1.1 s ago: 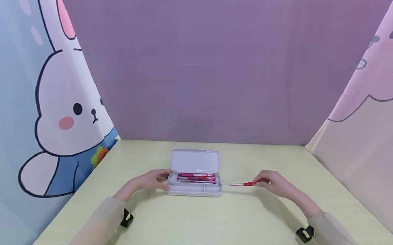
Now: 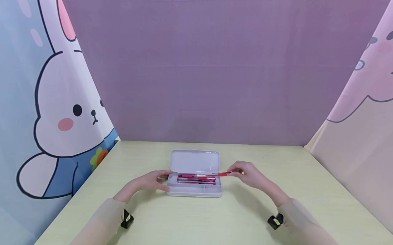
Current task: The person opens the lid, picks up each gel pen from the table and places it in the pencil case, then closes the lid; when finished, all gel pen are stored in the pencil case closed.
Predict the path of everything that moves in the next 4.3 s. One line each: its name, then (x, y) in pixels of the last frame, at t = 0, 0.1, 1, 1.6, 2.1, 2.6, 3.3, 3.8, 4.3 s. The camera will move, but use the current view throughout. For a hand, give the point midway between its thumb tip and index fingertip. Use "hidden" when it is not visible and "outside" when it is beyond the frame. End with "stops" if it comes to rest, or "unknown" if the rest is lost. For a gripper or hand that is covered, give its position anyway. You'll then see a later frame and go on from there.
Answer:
red gel pen: (213, 175) (210, 175) (196, 179) stops
right hand: (228, 175) (225, 174) (208, 178) (204, 182) (206, 183) (207, 180) (210, 158) (210, 156) (213, 166)

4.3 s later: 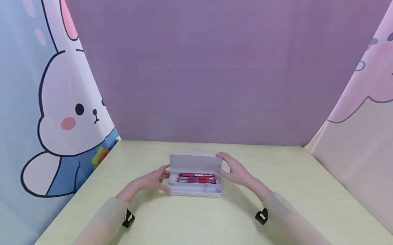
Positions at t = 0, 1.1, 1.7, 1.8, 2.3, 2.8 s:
pale lavender pencil case with hinged lid: (195, 182) (194, 183) (201, 181) (203, 180) (212, 177) (212, 177)
left hand: (168, 177) (171, 182) (178, 178) (181, 178) (190, 175) (191, 173)
right hand: (215, 162) (214, 189) (219, 182) (222, 181) (229, 178) (230, 177)

